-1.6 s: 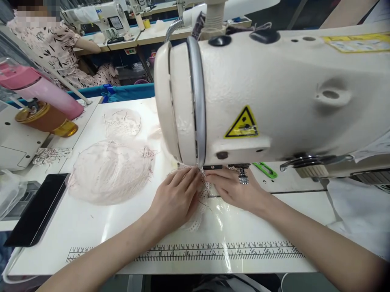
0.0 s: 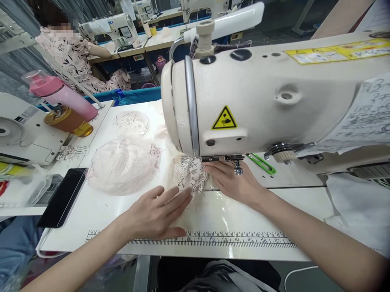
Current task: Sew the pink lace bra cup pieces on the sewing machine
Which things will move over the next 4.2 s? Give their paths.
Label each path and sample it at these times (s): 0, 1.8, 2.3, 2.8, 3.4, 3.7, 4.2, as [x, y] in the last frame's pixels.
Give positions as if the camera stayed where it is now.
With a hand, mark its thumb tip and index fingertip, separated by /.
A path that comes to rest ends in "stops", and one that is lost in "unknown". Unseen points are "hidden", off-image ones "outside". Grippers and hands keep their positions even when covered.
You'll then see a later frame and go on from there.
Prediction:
pale pink lace bra cup piece: [190, 174] [199, 176] [201, 177] [197, 174] [194, 172] [195, 170] [197, 170]
left hand: [188, 222]/[196, 201] [189, 179]/[205, 166] [196, 179]/[205, 165] [191, 179]/[203, 169] [190, 179]/[200, 166] [194, 179]/[199, 165] [198, 181]/[200, 164]

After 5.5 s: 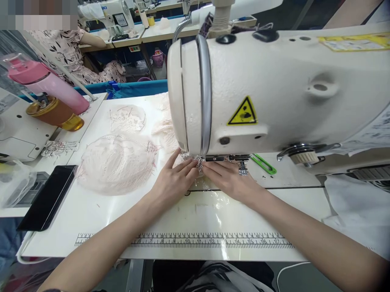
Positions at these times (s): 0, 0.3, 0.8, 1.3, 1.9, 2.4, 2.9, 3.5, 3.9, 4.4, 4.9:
left hand: [193, 171]/[195, 174] [189, 171]/[193, 172] [192, 178]/[185, 184] [195, 184]/[192, 188] [187, 180]/[200, 163] [190, 181]/[201, 163] [197, 182]/[199, 161] [199, 182]/[200, 161] [199, 182]/[203, 161] [194, 178]/[200, 174] [193, 172]/[197, 169]
right hand: [213, 169]/[203, 172] [210, 173]/[202, 175] [201, 185]/[200, 181] [205, 187]/[203, 192] [199, 188]/[197, 192] [201, 185]/[199, 191] unknown

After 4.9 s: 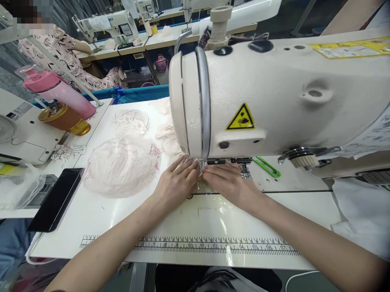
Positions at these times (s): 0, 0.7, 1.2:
left hand: [195, 175]/[199, 173] [198, 179]/[203, 167] [200, 179]/[204, 166]
right hand: [210, 175]/[203, 179] [209, 177]/[207, 171] [211, 174]/[208, 168]

